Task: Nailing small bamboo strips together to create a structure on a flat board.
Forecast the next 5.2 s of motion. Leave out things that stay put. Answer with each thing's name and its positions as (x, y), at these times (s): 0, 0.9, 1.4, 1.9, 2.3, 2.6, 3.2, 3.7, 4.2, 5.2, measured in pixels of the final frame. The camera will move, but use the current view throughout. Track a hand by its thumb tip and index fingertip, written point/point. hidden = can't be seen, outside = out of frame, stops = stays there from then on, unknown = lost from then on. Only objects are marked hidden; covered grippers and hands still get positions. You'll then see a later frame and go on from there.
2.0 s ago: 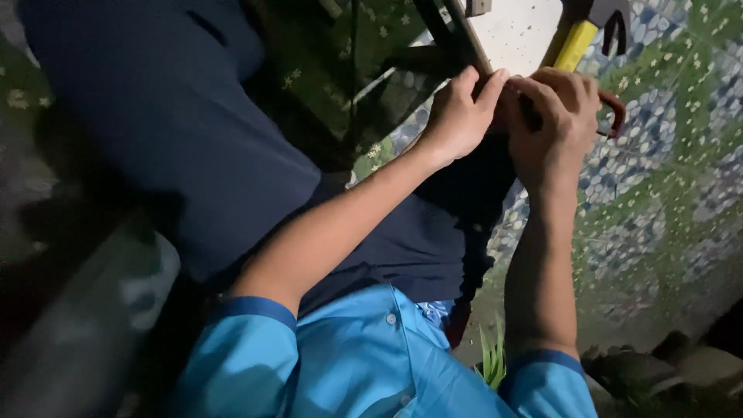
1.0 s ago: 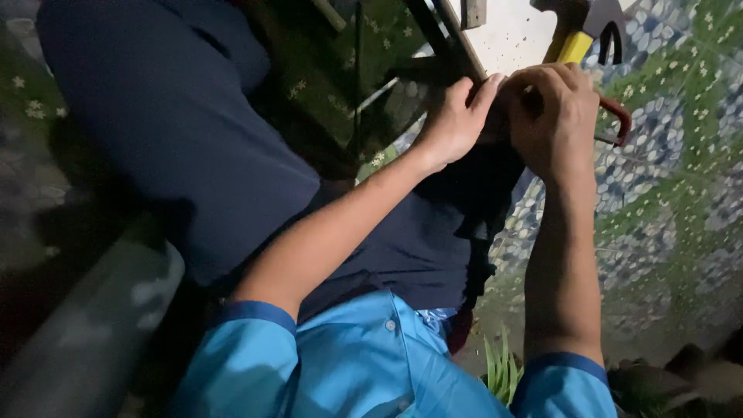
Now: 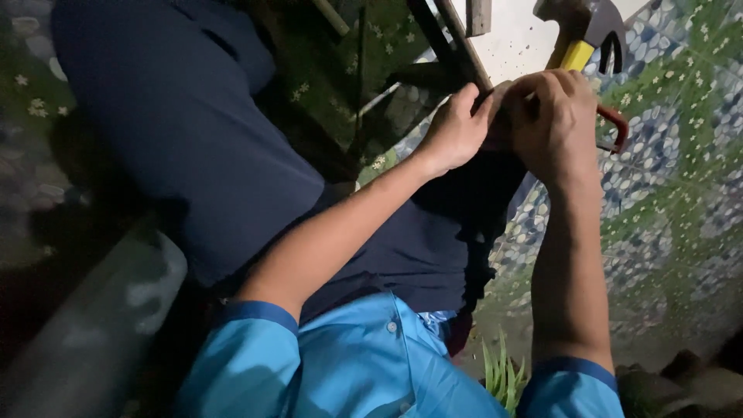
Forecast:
claw hammer with yellow handle: (580, 51) (580, 51) (580, 51) (580, 51) (580, 51) (580, 51) (580, 51) (580, 51) (580, 51) (634, 60)
left hand: (494, 94)/(475, 116) (500, 92)/(480, 113) (504, 93)/(496, 108) (502, 93)/(482, 115) (494, 97)/(473, 115) (493, 96)/(480, 114) (502, 91)/(484, 113) (500, 95)/(492, 106) (504, 95)/(497, 105) (514, 99)/(509, 107)
right hand: (520, 90)/(518, 92) (522, 93)/(518, 88) (537, 92)/(576, 70) (516, 98)/(525, 98) (520, 92)/(521, 89) (515, 95)/(528, 101) (513, 100)/(535, 99) (518, 98)/(538, 94) (516, 114)/(536, 97) (565, 112)/(596, 105)

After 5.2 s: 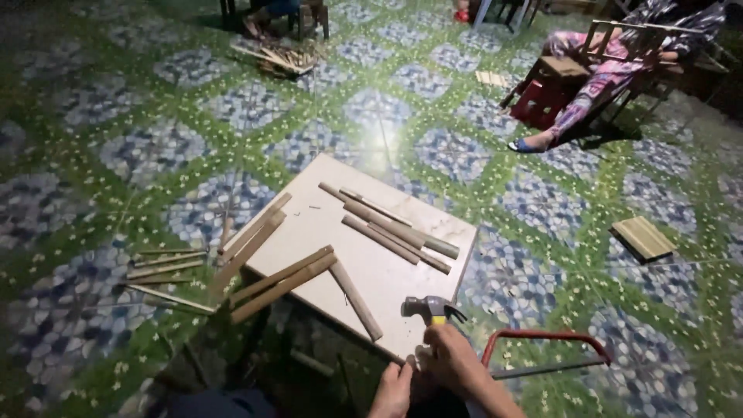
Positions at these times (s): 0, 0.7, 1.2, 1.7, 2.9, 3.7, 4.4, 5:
claw hammer with yellow handle: (438, 318) (440, 329) hidden hidden (425, 374) stops
short bamboo piece: (413, 366) (406, 377) (407, 377) hidden (396, 382) stops
right hand: (421, 355)/(431, 344) (438, 352)/(445, 346) unknown

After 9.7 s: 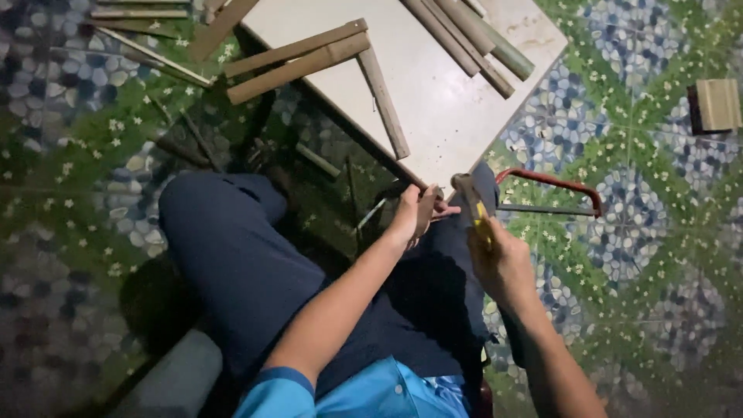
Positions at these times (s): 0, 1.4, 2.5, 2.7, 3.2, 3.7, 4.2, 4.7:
claw hammer with yellow handle: (478, 209) (476, 209) (470, 209) (475, 200) (458, 148) (445, 126) stops
short bamboo piece: (426, 209) (427, 210) (426, 210) (428, 205) (437, 206) (436, 205) (433, 205) (409, 215)
left hand: (437, 186)/(441, 192) (436, 186)/(438, 190) (438, 185)/(438, 188) (435, 186)/(438, 191) (433, 187)/(432, 194) (432, 186)/(428, 197) (428, 185)/(424, 201) (382, 93)/(353, 55)
right hand: (470, 239)/(471, 228) (469, 236)/(469, 225) (466, 234)/(467, 225) (468, 220)/(472, 198) (457, 164)/(467, 138) (440, 196)/(437, 187) (441, 189)/(446, 183) (428, 126)/(425, 121)

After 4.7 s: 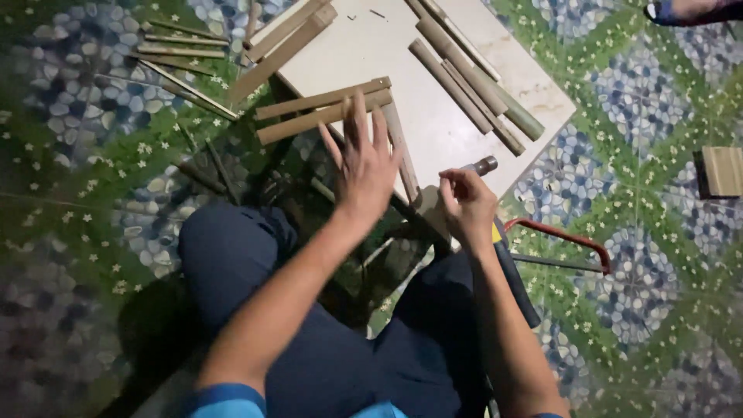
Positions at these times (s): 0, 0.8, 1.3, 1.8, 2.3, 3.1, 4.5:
short bamboo piece: (428, 263) (397, 283) stops
grey-brown bamboo strip: (402, 153) (402, 153) (403, 151) (404, 149) (403, 142) stops
left hand: (404, 148)/(380, 113) (365, 115)/(367, 77) (364, 107)/(364, 68) (370, 114)/(362, 75) (380, 99)/(366, 73) (363, 88)/(365, 62) (389, 116)/(375, 64)
right hand: (444, 179)/(442, 174) (383, 93)/(382, 87) (380, 90)/(374, 82) (383, 88)/(376, 82) (385, 91)/(376, 85) (387, 87)/(379, 84) (395, 87)/(389, 85)

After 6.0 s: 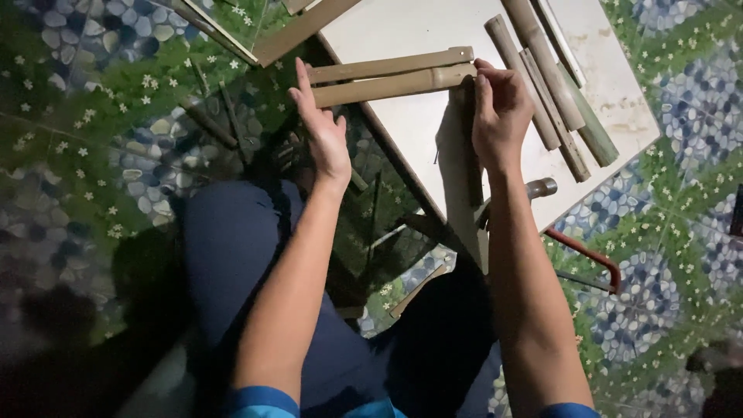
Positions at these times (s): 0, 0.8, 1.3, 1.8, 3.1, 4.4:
left hand: (288, 96)/(294, 60) (421, 91)/(383, 40) (455, 89)/(443, 39) (464, 81)/(453, 35) (424, 84)/(454, 37) (474, 76)/(462, 41)
right hand: (483, 77)/(480, 75) (486, 76)/(482, 71) (488, 72)/(482, 69) (485, 71)/(480, 66) (474, 67)/(469, 60) (521, 98)/(525, 86)

